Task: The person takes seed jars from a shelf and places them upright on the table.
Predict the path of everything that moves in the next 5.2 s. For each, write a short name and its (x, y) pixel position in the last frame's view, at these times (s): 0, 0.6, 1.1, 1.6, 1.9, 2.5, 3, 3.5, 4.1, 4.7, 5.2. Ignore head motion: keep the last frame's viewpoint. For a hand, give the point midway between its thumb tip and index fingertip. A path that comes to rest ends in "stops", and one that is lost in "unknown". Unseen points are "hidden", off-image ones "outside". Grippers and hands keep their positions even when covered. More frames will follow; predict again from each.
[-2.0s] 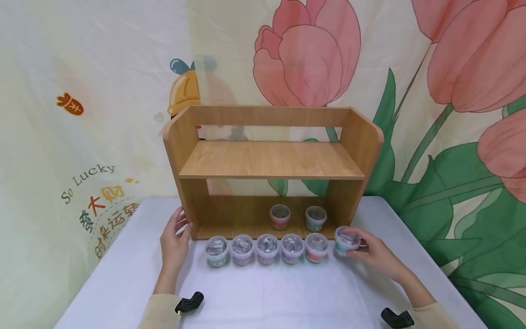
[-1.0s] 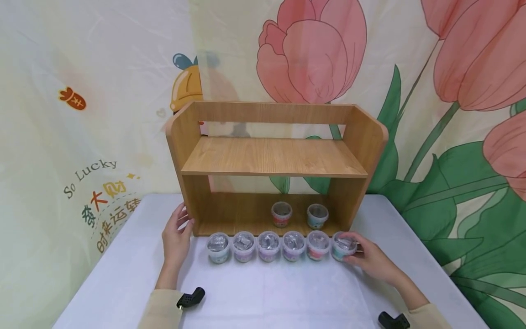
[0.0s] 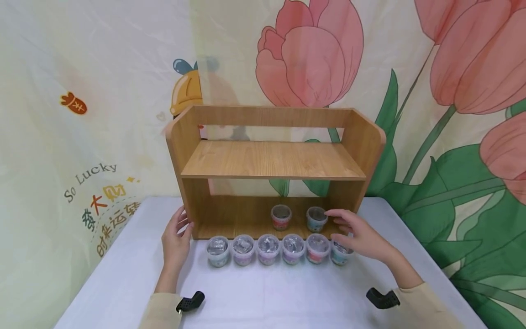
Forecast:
clear seed jar with pink-red label: (281, 218) (281, 218) (282, 217) (281, 216) (280, 216) (280, 216) (280, 215) (296, 212) (316, 212) (347, 217) (368, 228)
right hand: (327, 227) (287, 214) (276, 216) (273, 219) (274, 219) (275, 218) (274, 215) (289, 215) (312, 214) (342, 219) (362, 229)

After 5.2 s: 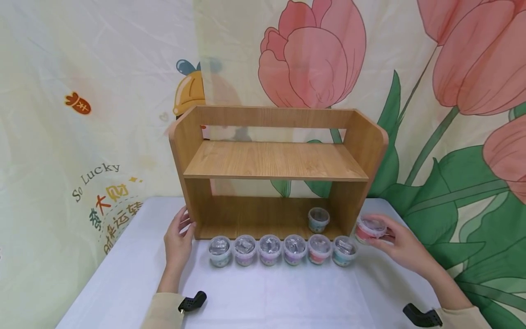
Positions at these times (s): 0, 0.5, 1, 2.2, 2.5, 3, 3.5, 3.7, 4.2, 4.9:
clear seed jar with pink-red label: (370, 229) (377, 238) (376, 245) (370, 252) (370, 252) (366, 254) stops
right hand: (364, 230) (373, 238) (372, 246) (365, 253) (365, 253) (372, 238) (358, 227) (349, 225) (329, 219) (320, 216)

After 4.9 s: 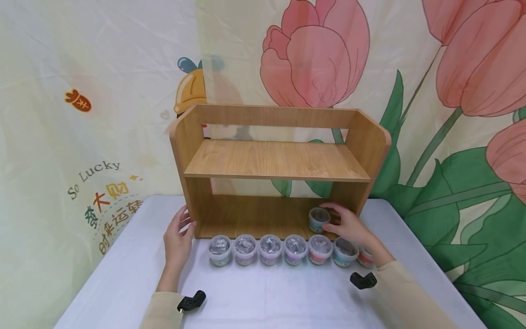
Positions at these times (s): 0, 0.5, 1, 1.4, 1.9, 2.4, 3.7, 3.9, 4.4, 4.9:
clear seed jar with teal label: (319, 219) (319, 219) (320, 220) (319, 219) (321, 216) (325, 216) (389, 226) (397, 229) (401, 236) (402, 245)
right hand: (321, 217) (316, 218) (313, 221) (314, 220) (316, 217) (320, 218) (384, 225) (393, 226) (397, 235) (397, 244)

